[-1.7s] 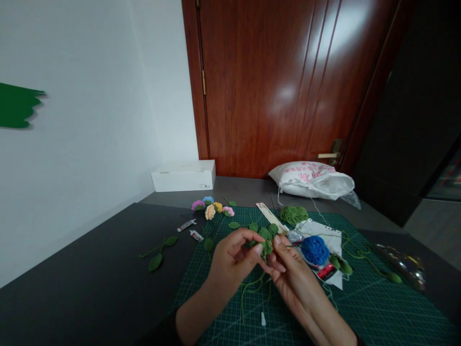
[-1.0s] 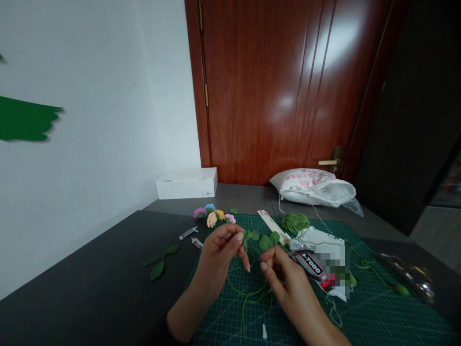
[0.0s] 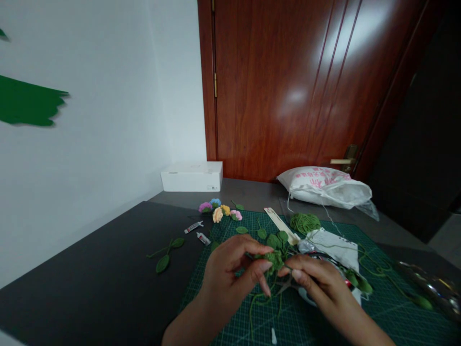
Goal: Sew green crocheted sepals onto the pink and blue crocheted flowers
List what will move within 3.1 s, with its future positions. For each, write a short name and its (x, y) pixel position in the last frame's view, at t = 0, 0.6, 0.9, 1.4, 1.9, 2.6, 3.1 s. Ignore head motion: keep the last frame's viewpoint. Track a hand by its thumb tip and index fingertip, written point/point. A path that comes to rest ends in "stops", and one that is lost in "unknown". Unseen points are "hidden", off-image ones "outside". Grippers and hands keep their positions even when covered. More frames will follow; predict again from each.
green crocheted sepal: (274, 259) (263, 252) (264, 254) (269, 268) (264, 255) (326, 198) (323, 200)
blue crocheted flower on wire stem: hidden (317, 327) (306, 328) hidden hidden hidden hidden
left hand: (269, 264)/(274, 258) (253, 257)/(267, 246) (251, 258)/(264, 251) (250, 275)/(264, 267) (254, 256)/(264, 256) (303, 209)/(327, 199) (301, 202)/(327, 196)
right hand: (289, 271)/(279, 281) (282, 275)/(271, 285) (280, 281)/(268, 279) (279, 290)/(266, 289) (277, 282)/(268, 276) (312, 208)/(312, 202) (324, 207)/(313, 193)

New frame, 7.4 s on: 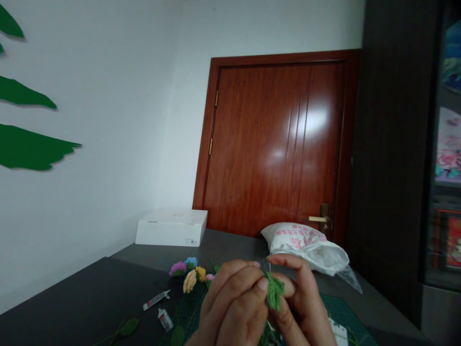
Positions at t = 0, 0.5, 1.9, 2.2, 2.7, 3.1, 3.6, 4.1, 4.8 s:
green crocheted sepal: (274, 291) (267, 268) outside outside (306, 330) (297, 326) (307, 331) (291, 315) (268, 317)
blue crocheted flower on wire stem: hidden outside outside outside outside (291, 340) (304, 345) (287, 333) (256, 314)
left hand: (257, 289)/(268, 291) (254, 264)/(264, 268) outside outside outside/(310, 321) outside/(299, 325) (302, 340)/(307, 338) (284, 297)/(285, 317) (253, 309)/(269, 305)

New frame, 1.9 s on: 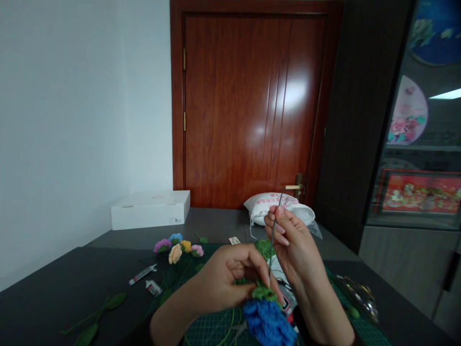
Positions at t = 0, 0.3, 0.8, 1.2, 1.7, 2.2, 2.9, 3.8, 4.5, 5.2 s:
green crocheted sepal: (264, 292) (267, 292) (268, 272) (260, 271) (270, 273) (257, 264) (240, 270) hidden hidden hidden
blue crocheted flower on wire stem: (268, 321) (264, 321) (263, 285) (254, 282) (266, 284) (253, 278) (228, 270) (207, 289) (188, 277) (195, 283)
left hand: (274, 295)/(265, 286) (273, 284)/(269, 289) (257, 317)/(271, 265) (264, 288)/(262, 270) (266, 280)/(269, 278) (251, 251)/(252, 266) (227, 266)/(241, 261) (198, 288)/(217, 280) (196, 284)/(194, 269) (209, 292)/(211, 287)
right hand: (275, 207)/(271, 213) (285, 204)/(284, 216) (300, 201)/(302, 216) (297, 201)/(300, 215) (295, 203)/(300, 220) (292, 204)/(298, 216) (248, 269)/(247, 262) (231, 298)/(232, 313) (213, 321)/(208, 313) (229, 289)/(224, 293)

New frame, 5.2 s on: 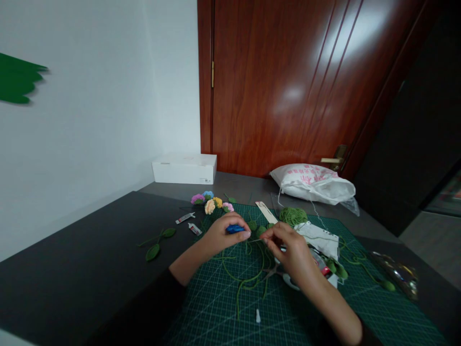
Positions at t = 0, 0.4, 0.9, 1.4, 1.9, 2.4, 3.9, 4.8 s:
blue crocheted flower on wire stem: (235, 229) (239, 233) (227, 219) (242, 234) (234, 227) (240, 233) (251, 249) (251, 248)
metal sewing needle: (255, 240) (245, 231) (232, 220) (250, 224) (241, 225) (250, 223) hidden hidden
left hand: (249, 238)/(250, 235) (254, 239)/(253, 240) (236, 213)/(235, 215) (253, 231)/(251, 232) (246, 223)/(243, 225) (251, 231)/(248, 233) (264, 246)/(262, 251) (263, 244)/(262, 252)
right hand: (267, 239)/(262, 241) (258, 236)/(258, 226) (267, 233)/(266, 241) (275, 228)/(269, 224) (279, 224)/(279, 218) (277, 226)/(276, 227) (269, 237)/(266, 243) (267, 237)/(266, 245)

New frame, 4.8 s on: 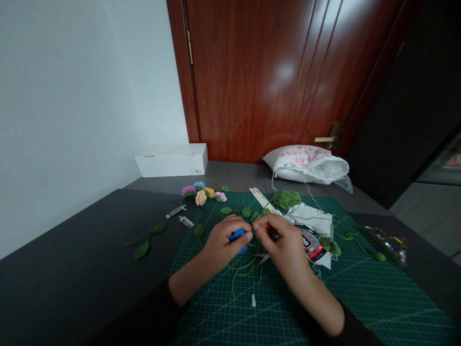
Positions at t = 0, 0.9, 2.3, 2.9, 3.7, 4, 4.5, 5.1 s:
right hand: (257, 226)/(256, 234) (255, 229)/(256, 232) (269, 215)/(267, 218) (262, 218)/(258, 230) (257, 232)/(257, 233) (261, 233)/(262, 234) (263, 229)/(265, 232) (274, 217)/(272, 219)

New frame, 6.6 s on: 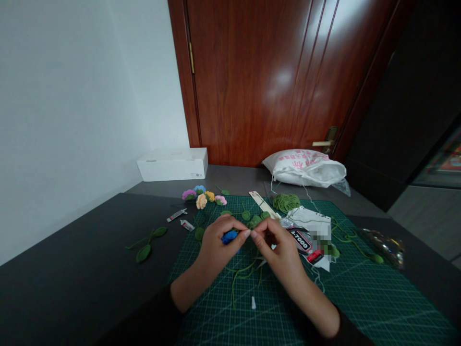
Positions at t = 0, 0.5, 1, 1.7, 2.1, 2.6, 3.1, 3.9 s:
left hand: (248, 231)/(247, 237) (250, 235)/(250, 240) (249, 232)/(248, 236) (246, 231)/(249, 217) (247, 233)/(247, 219) (249, 234)/(248, 222) (248, 234)/(251, 218) (250, 233)/(254, 234)
right hand: (254, 233)/(257, 241) (256, 230)/(258, 236) (254, 231)/(256, 237) (255, 230)/(253, 231) (248, 241)/(253, 246) (253, 234)/(255, 233) (255, 233)/(255, 233) (255, 229)/(257, 236)

